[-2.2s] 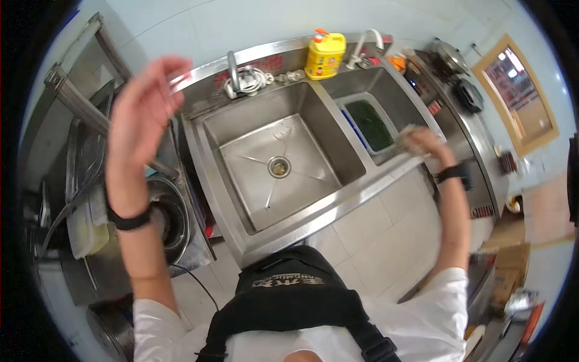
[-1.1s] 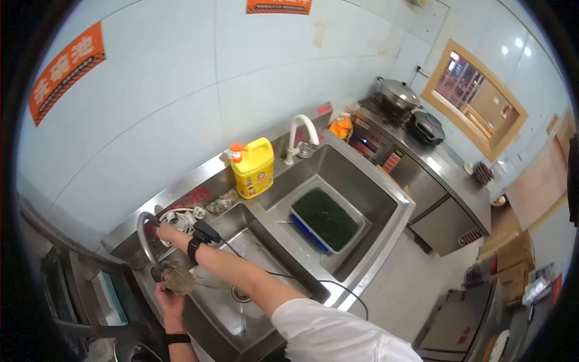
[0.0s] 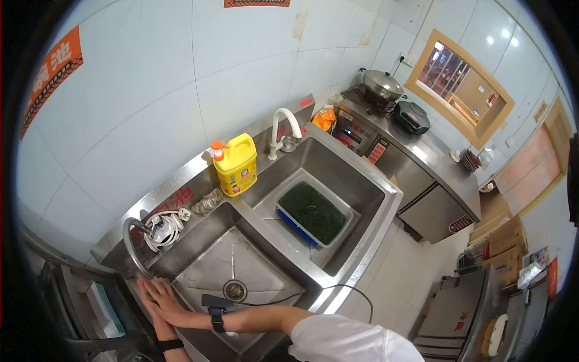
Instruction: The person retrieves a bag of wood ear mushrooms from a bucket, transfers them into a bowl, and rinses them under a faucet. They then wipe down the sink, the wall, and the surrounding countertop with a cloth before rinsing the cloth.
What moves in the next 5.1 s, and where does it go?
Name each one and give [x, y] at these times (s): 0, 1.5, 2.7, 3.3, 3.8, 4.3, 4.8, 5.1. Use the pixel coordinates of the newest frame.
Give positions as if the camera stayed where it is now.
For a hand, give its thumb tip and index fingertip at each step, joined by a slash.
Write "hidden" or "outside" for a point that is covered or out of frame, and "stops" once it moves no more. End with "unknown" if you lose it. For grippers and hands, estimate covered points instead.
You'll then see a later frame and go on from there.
gray-brown cleaning cloth: hidden hidden hidden hidden hidden [132, 218] [100, 259] [134, 214]
left hand: [146, 287]/[149, 274] [154, 290]/[159, 279] [155, 291]/[157, 281] [178, 297]/[180, 290] [191, 316]/[194, 311] [186, 335]/[181, 329] [188, 334]/[185, 331] [189, 334]/[187, 330]
right hand: [153, 293]/[149, 275] [158, 297]/[154, 280] [162, 294]/[161, 287] [177, 288]/[181, 293] [155, 245]/[151, 234] [128, 218]/[125, 209] [106, 249]/[105, 258] [146, 212]/[141, 219]

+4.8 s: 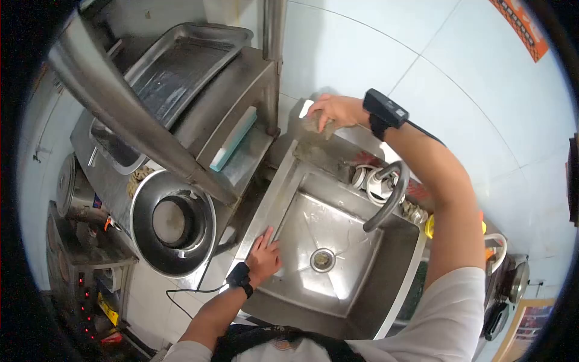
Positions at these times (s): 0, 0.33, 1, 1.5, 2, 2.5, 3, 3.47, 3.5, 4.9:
gray-brown cleaning cloth: [316, 122] [399, 157] [458, 119] [325, 79] outside [413, 105] [457, 153] [500, 151] [492, 154] [364, 312]
left hand: [278, 258]/[277, 252] [279, 259]/[281, 254] [276, 259]/[277, 254] [276, 259]/[278, 253] [278, 260]/[278, 257] [278, 261]/[279, 256] [279, 262]/[280, 257] [281, 260]/[283, 258] [281, 260]/[284, 257] [276, 325]/[285, 325]
right hand: [335, 128]/[323, 131] [408, 173]/[400, 171] [471, 130]/[464, 114] [321, 95]/[315, 88] [481, 28]/[470, 9] [407, 123]/[398, 113] [453, 162]/[452, 162] [497, 157]/[511, 154] [489, 161]/[503, 156] [363, 315]/[367, 305]

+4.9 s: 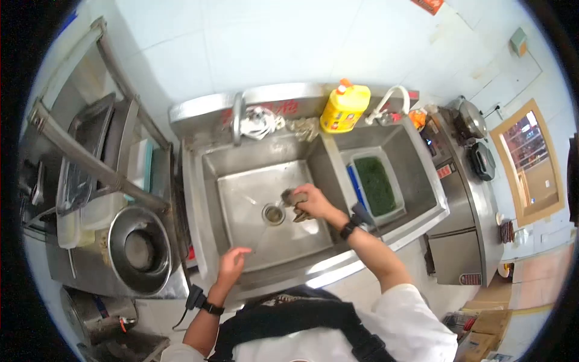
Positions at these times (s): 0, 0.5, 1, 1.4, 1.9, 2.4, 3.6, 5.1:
gray-brown cleaning cloth: [297, 204] [344, 15] [407, 40] [398, 88] [437, 107] [371, 179] [342, 111] [338, 118]
left hand: [242, 255]/[249, 251] [307, 230]/[311, 228] [306, 223]/[306, 223] [317, 209]/[320, 207] [330, 185]/[330, 181] [350, 189]/[340, 187] [360, 113]/[362, 100] [330, 108]/[343, 107]
right hand: [298, 206]/[295, 197] [343, 34]/[337, 26] [408, 44]/[407, 38] [401, 93]/[401, 88] [446, 93]/[442, 94] [395, 152]/[389, 157] [340, 81]/[344, 82] [351, 79]/[349, 75]

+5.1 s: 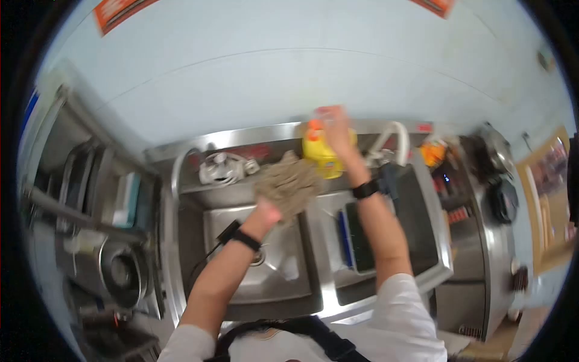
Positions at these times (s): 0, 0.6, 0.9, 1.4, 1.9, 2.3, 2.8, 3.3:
gray-brown cleaning cloth: [289, 184] [295, 169] [282, 247] [247, 277] hidden hidden hidden hidden
left hand: [278, 170]/[299, 166] [289, 160]/[303, 156] [278, 233]/[295, 232] [233, 274]/[244, 265] [224, 300]/[239, 288] [205, 297]/[225, 290] [194, 295]/[207, 277] [206, 291]/[219, 277]
right hand: [314, 124]/[314, 117] [323, 124]/[320, 124] [297, 215]/[292, 210] [247, 262]/[253, 247] [228, 273]/[230, 259] [220, 281]/[219, 266] [195, 306]/[195, 293] [205, 289]/[209, 271]

